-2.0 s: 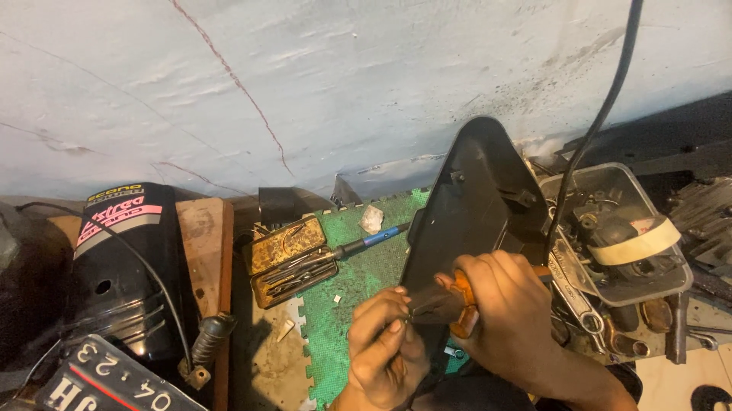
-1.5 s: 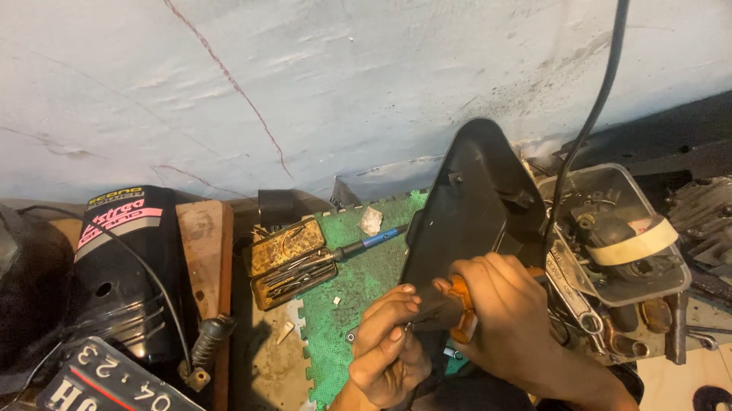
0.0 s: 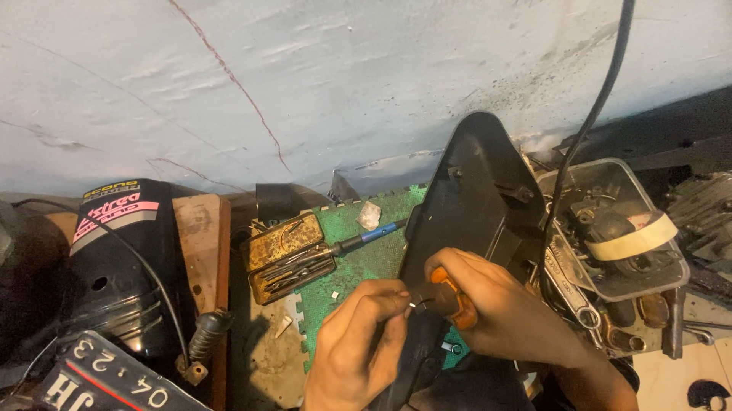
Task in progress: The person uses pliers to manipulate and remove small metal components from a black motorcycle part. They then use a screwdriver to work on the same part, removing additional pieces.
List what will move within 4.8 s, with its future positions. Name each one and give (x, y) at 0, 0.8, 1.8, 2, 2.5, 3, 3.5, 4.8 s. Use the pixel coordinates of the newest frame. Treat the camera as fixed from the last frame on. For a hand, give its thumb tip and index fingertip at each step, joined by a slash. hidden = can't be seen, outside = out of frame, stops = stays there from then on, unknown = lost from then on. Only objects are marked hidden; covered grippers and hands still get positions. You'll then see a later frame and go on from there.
orange-handled pliers: (454, 299) (462, 299) (444, 272) (444, 287) (445, 283) (465, 260) (544, 262) (511, 262)
small metal clip: (414, 305) (426, 303) (411, 263) (414, 285) (411, 283) (422, 264) (481, 282) (473, 293)
black plastic motorcycle side cover: (469, 231) (469, 231) (469, 231) (469, 231) (469, 231) (469, 231) (469, 231) (452, 248)
left hand: (401, 313)/(399, 304) (422, 307)/(416, 300) (425, 277)/(405, 257) (432, 295)/(410, 277) (427, 293)/(407, 276) (424, 292)/(410, 290) (426, 312)/(432, 295) (474, 342)/(477, 338)
right hand: (451, 314)/(432, 279) (440, 305)/(443, 274) (438, 288)/(430, 261) (430, 298)/(427, 273) (428, 291)/(429, 263) (449, 272)/(453, 242) (494, 259)/(511, 241) (471, 267)/(482, 244)

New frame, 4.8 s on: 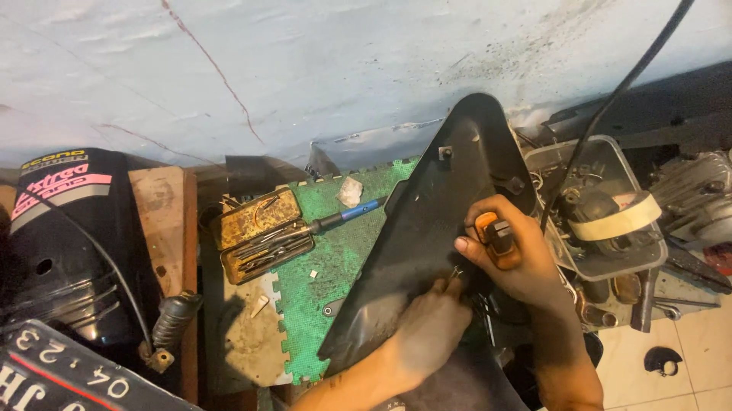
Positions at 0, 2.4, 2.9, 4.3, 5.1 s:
orange-handled pliers: (499, 240) (323, 288) (314, 301) stops
clear plastic tub of parts and tape: (597, 207) (597, 207) (597, 207) (617, 176) (574, 180)
right hand: (456, 245)/(469, 221) (317, 341)/(302, 327) (643, 266)/(695, 240) (667, 253)/(677, 211) (606, 303)/(611, 280)

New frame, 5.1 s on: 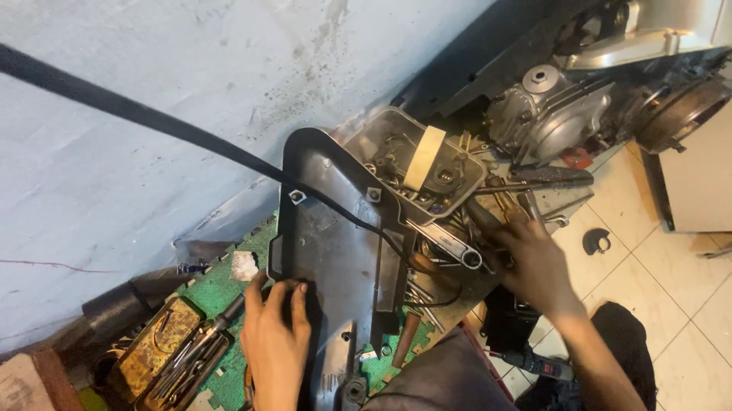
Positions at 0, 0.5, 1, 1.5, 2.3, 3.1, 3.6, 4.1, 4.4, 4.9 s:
green and black pliers: (486, 223) (490, 222) (549, 236) (350, 313) (333, 355) (346, 363) (327, 368) (310, 332) (308, 336) (318, 339)
small metal clip: hidden hidden hidden hidden (224, 373) (228, 404) (246, 383) (226, 383) (228, 381) (240, 377)
black plastic motorcycle side cover: (335, 257) (337, 259) (339, 256) (312, 265) stops
left hand: (299, 289)/(290, 285) (303, 287)/(296, 282) (309, 299)/(304, 293) (182, 369)/(213, 358) (219, 373)/(233, 355) (219, 406)/(206, 399) (210, 407)/(191, 409) (207, 391)/(188, 392) (204, 392)/(189, 393) (217, 394)/(202, 399)
right hand: (492, 253)/(487, 231) (490, 245)/(502, 238) (547, 239)/(566, 220) (386, 294)/(392, 261) (359, 386)/(336, 333) (370, 390)/(346, 339) (344, 407)/(307, 362) (345, 352)/(314, 321) (346, 355)/(312, 323) (352, 359)/(318, 324)

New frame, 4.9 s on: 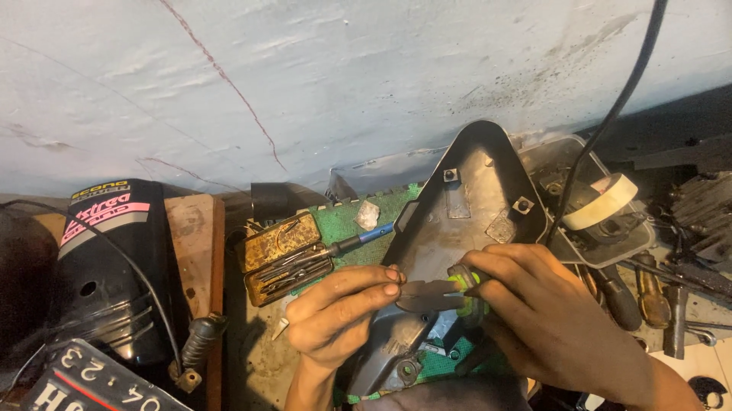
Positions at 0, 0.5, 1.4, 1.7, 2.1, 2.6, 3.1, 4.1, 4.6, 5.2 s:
green and black pliers: (462, 295) (464, 299) (455, 320) (460, 320) (456, 312) (453, 299) (451, 307) (450, 300) (454, 302) (443, 291)
small metal clip: (400, 285) (407, 293) hidden hidden hidden hidden hidden (389, 293) (397, 306) (382, 295)
left hand: (389, 286)/(390, 281) (383, 308)/(396, 290) (397, 306)/(401, 297) (404, 308)/(403, 304) (423, 322)/(398, 299) (413, 304)/(398, 276) (422, 297)/(404, 281) (379, 293)/(367, 274) (388, 302)/(376, 283) (369, 293)/(350, 277)
right hand: (483, 328)/(473, 282) (486, 335)/(473, 293) (460, 356)/(440, 303) (472, 352)/(455, 311) (468, 338)/(461, 300) (459, 327)/(459, 295) (454, 339)/(452, 301) (457, 327)/(452, 290) (468, 309)/(467, 285) (466, 304)/(457, 281)

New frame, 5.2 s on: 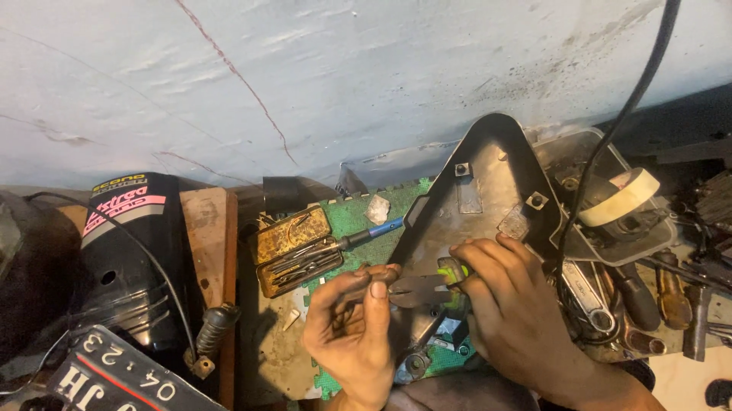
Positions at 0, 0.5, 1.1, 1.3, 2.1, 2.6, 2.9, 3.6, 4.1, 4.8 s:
green and black pliers: (452, 288) (456, 293) (452, 315) (451, 315) (462, 266) (449, 261) (451, 254) (454, 251) (455, 256) (453, 269)
small metal clip: (391, 291) (390, 291) (389, 304) (390, 302) (412, 272) (427, 273) (431, 276) (431, 283) (430, 289) (433, 295)
left hand: (378, 289)/(359, 272) (377, 291)/(360, 282) (381, 304)/(367, 311) (383, 302)/(367, 313) (401, 277)/(372, 268) (419, 280)/(389, 277) (419, 275)/(411, 266) (445, 289)/(428, 283) (433, 290)/(419, 285) (425, 295)/(423, 282)
right hand: (475, 301)/(467, 278) (479, 307)/(477, 287) (473, 342)/(472, 305) (473, 344)/(470, 305) (438, 293)/(440, 272) (437, 287)/(438, 266) (437, 284)/(435, 262) (444, 293)/(441, 285) (444, 297)/(441, 284) (441, 305)/(439, 284)

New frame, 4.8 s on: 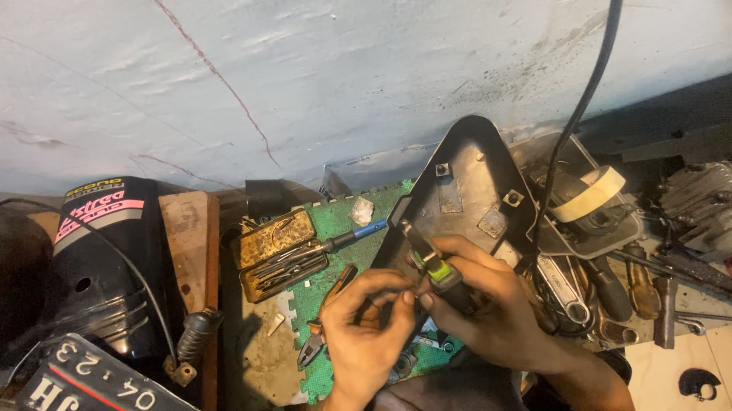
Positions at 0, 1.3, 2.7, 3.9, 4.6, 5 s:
green and black pliers: (436, 268) (426, 274) (426, 258) (427, 251) (445, 315) (445, 320)
small metal clip: (416, 295) (411, 299) hidden (420, 295) (388, 293) (390, 296)
left hand: (409, 295)/(406, 282) (399, 288)/(394, 284) (417, 300)/(412, 291) (412, 292)/(406, 287) (378, 286)/(371, 281) (381, 287)/(374, 282)
right hand: (425, 305)/(422, 283) (423, 308)/(420, 290) (432, 300)/(430, 294) (430, 296)/(421, 291) (465, 352)/(435, 297) (467, 354)/(438, 305)

